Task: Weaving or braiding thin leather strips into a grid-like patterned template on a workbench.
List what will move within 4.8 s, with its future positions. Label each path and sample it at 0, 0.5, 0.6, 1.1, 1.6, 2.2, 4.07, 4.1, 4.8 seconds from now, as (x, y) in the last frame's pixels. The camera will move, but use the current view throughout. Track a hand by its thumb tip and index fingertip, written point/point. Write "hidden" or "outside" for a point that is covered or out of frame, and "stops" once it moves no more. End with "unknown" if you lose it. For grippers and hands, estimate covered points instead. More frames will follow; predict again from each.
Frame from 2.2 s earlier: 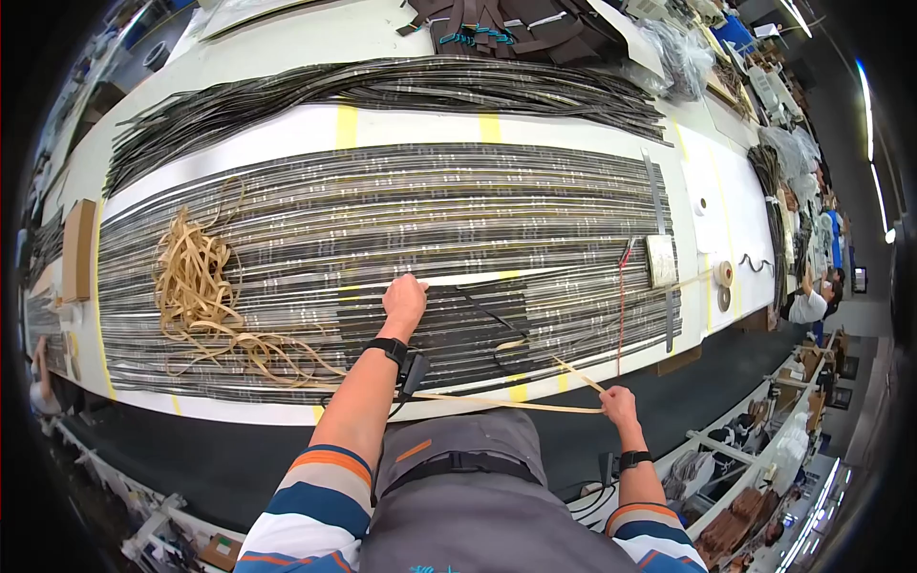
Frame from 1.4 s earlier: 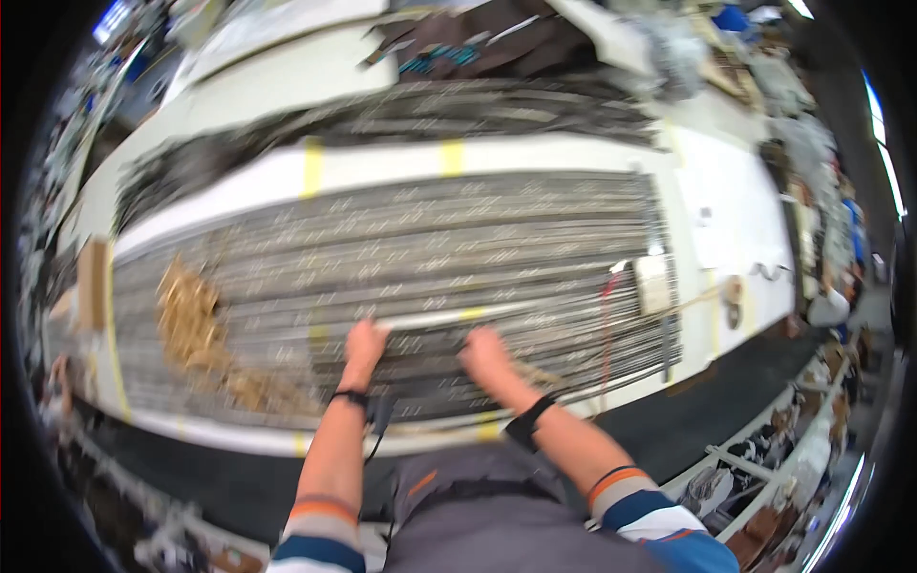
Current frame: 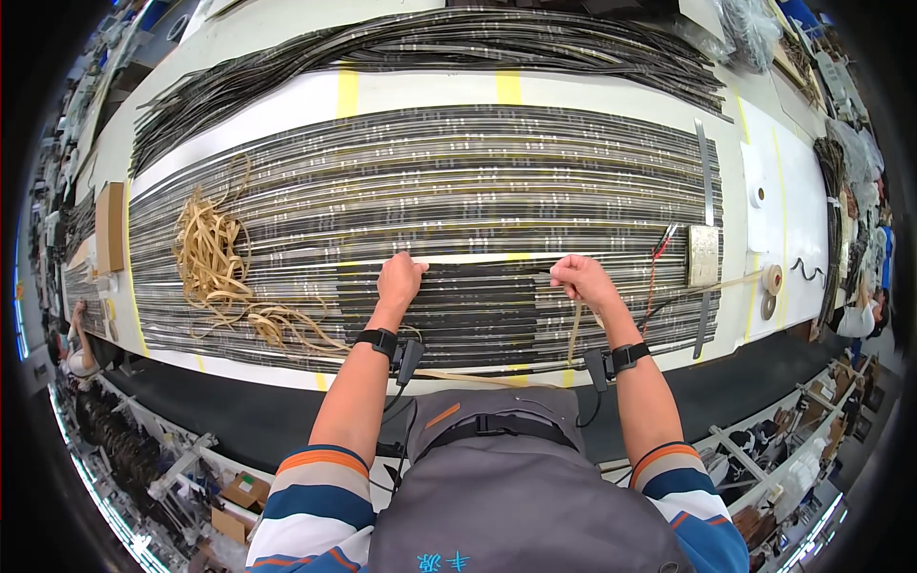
thin black tape strip: (487, 272) (485, 268) (485, 268) (499, 266) (502, 266) (514, 266) (518, 269) (517, 269) (526, 265)
long tan backing paper strip: (575, 332) (575, 330) (575, 332) (570, 326) (573, 323) (570, 319) (558, 307) stops
left hand: (425, 264)/(409, 272) (424, 267)/(411, 273) (425, 264)/(411, 271) (455, 264)/(441, 269) (456, 266)/(443, 268) (490, 292)/(495, 280) (501, 302)/(506, 268) stops
right hand: (555, 270)/(556, 273) (548, 266)/(554, 270) (547, 266)/(553, 268) (547, 264)/(552, 265) (547, 264)/(551, 264) (542, 264)/(550, 265) (525, 268)/(532, 274) (524, 268)/(530, 275) (542, 263)/(549, 266)

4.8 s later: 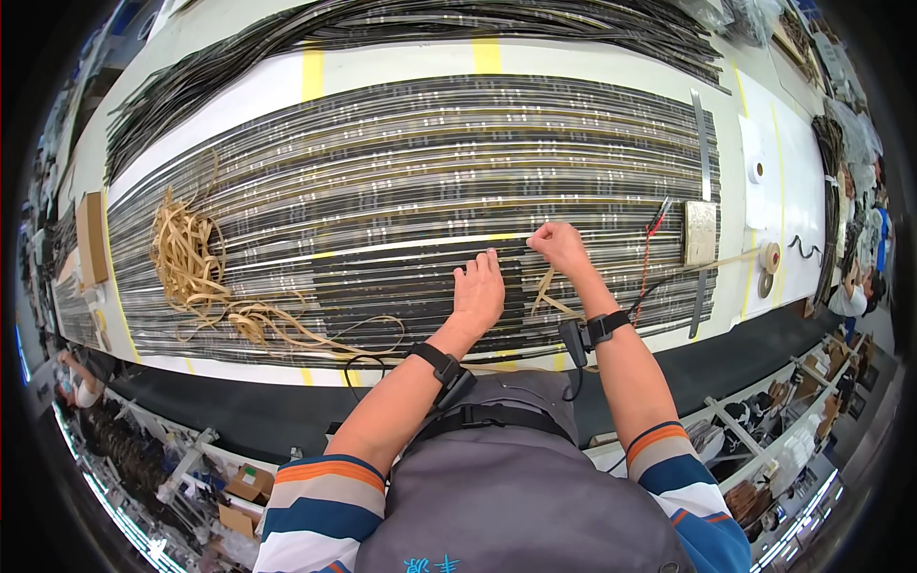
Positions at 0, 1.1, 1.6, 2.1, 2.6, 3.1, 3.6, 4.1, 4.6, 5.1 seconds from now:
red-handled thread snips: (658, 219) (658, 219) (658, 219) (658, 219) (659, 211) (647, 231) (534, 296) (518, 261) (512, 252) (520, 271)
thin black tape strip: (510, 245) (508, 242) (494, 242) (514, 244) (523, 259) (523, 257) (519, 262) (532, 249) stops
long tan backing paper strip: (545, 289) (541, 292) (538, 287) (547, 286) (547, 286) (547, 286) (514, 253) (543, 315) (544, 320) (551, 332)
left hand: (489, 287)/(489, 250) (487, 282)/(492, 249) (453, 286)/(456, 251) (438, 282)/(440, 250) (495, 269)/(507, 239) (521, 239)/(527, 233) (512, 231)/(509, 229) (517, 231)/(515, 228) (517, 237)/(514, 233) (512, 230)/(507, 224)
right hand: (527, 243)/(536, 245) (527, 239)/(536, 242) (526, 240)/(535, 243) (601, 255)/(607, 254) (636, 212)/(651, 222) (636, 228)/(631, 234) (524, 304)/(517, 309) (505, 268)/(510, 283) (505, 258)/(510, 270) (522, 284)/(525, 302)

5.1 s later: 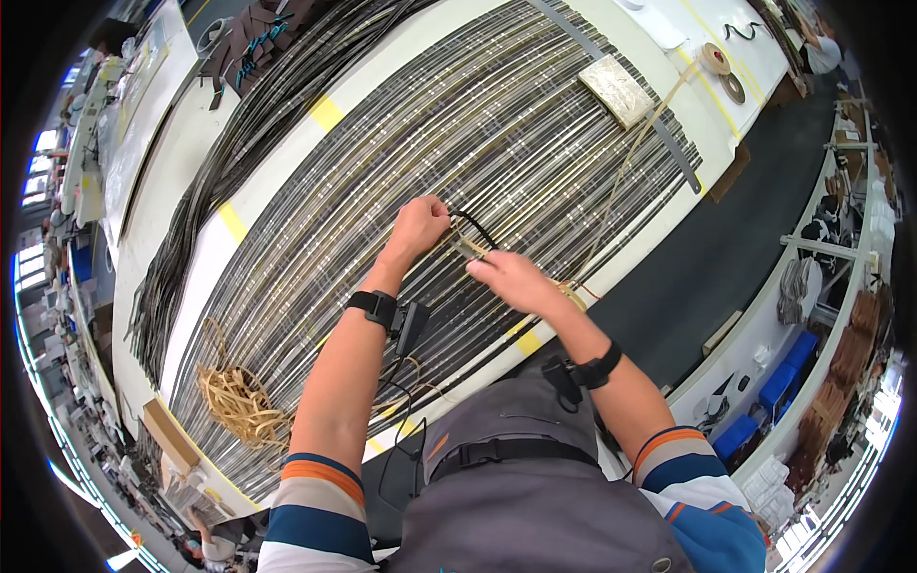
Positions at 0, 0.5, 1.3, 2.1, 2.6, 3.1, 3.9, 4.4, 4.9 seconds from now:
red-handled thread snips: (471, 251) (501, 156) (544, 139) stops
thin black tape strip: (474, 223) (471, 263) (439, 302) (385, 335) (373, 381) (371, 403) (366, 394) (367, 371) (531, 249)
long tan backing paper strip: (552, 284) (488, 314) (516, 308) (499, 365) (466, 399) (460, 416) (462, 410) (485, 396) (376, 411)
left hand: (447, 222)/(441, 221) (419, 290)/(415, 285) (420, 314)/(418, 310) (387, 368)/(380, 356) (361, 410)/(352, 399) (361, 428)/(349, 417) (361, 408)/(361, 392) (468, 401)/(460, 357) (356, 444)/(355, 442)
right hand: (475, 261)/(496, 274) (486, 167)/(495, 155) (446, 280)/(452, 288) (389, 312)/(403, 335) (372, 350)/(392, 376) (364, 371)/(386, 400) (376, 403)/(385, 396) (363, 367)/(366, 369) (587, 121)/(547, 132)

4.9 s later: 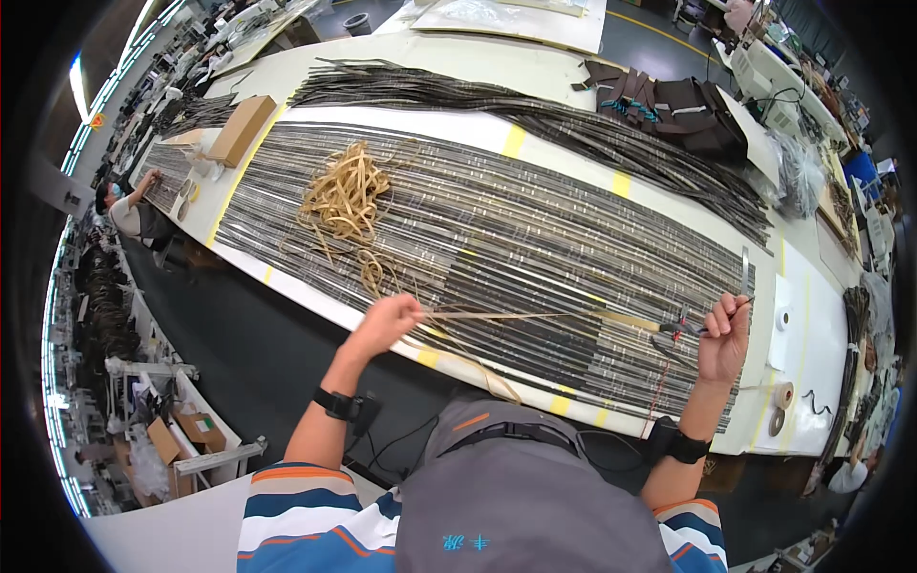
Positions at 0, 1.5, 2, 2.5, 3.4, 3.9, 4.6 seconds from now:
thin black tape strip: (688, 331) (542, 344) (438, 281) (458, 287) (463, 273) (468, 261) (465, 261)
long tan backing paper strip: (509, 315) (421, 288) (430, 240) (458, 267) (450, 238) (458, 225) (458, 225)
left hand: (422, 317)/(418, 316) (262, 225)/(260, 219) (419, 279)/(431, 272) (450, 295)/(443, 299) (446, 268)/(445, 266) (454, 257)/(455, 253) (456, 258)/(453, 255)
right hand: (748, 308)/(737, 299) (569, 350)/(568, 352) (448, 298)/(452, 306) (461, 310)/(464, 313) (481, 278)/(484, 284) (480, 264)/(485, 270) (471, 262)/(476, 268)

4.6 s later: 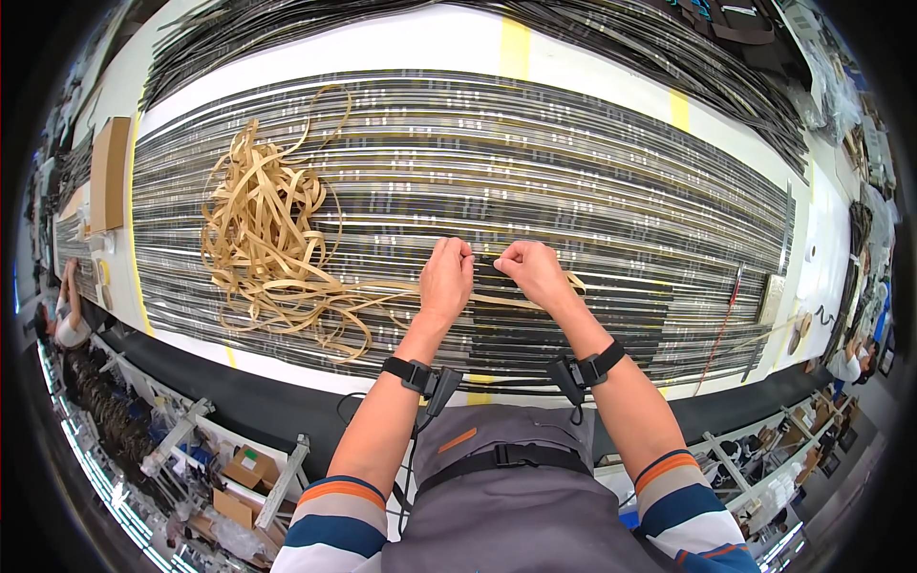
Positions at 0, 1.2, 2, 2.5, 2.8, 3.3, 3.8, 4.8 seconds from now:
thin black tape strip: (486, 261) (513, 263) (517, 260) (516, 260) (516, 261) (535, 263) (553, 269) (576, 265)
left hand: (470, 257)/(464, 254) (477, 254)/(463, 253) (476, 254)/(461, 253) (476, 254)/(461, 253) (474, 254)/(461, 253) (532, 306)/(543, 278) (536, 298)/(541, 264) (527, 302)/(538, 262)
right hand: (497, 264)/(504, 266) (545, 264)/(554, 266) (555, 262)/(564, 263) (554, 262)/(564, 264) (554, 261)/(564, 263) (552, 262)/(564, 259) (567, 271)/(580, 271) (599, 265)/(612, 273)

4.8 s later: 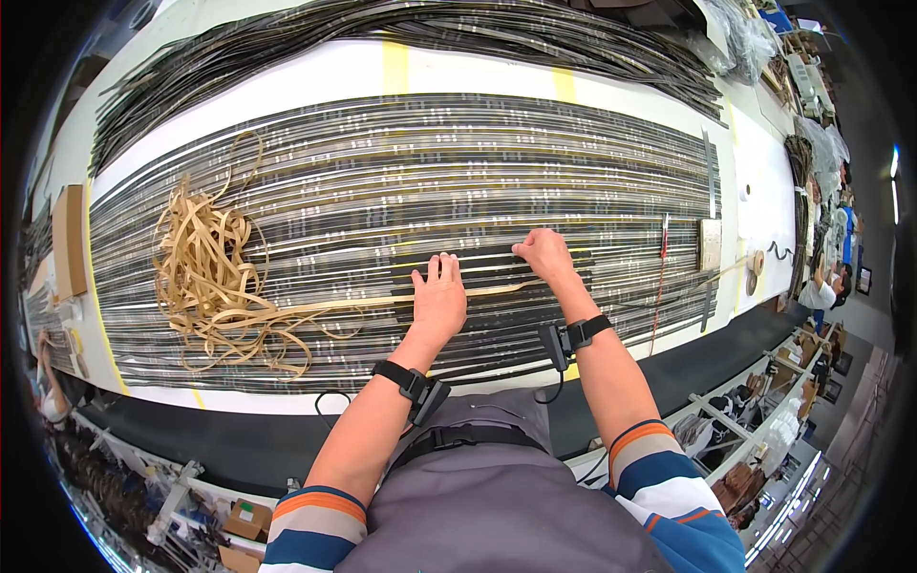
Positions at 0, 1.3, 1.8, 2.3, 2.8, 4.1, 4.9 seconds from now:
thin black tape strip: (490, 252) (527, 257) (543, 281) (547, 280) (531, 269) (545, 246) (541, 244)
long tan backing paper strip: (484, 291) (528, 279) (525, 320) (537, 362) stops
left hand: (450, 296)/(451, 256) (498, 283)/(502, 252) (495, 283)/(499, 251) (485, 281)/(493, 246) (478, 285)/(490, 251) stops
right hand: (514, 248)/(529, 253) (544, 259)/(555, 266) (576, 313)/(577, 316) (641, 372)/(645, 372) (561, 288)/(567, 283) (589, 242)/(592, 246) (584, 242)/(590, 245)

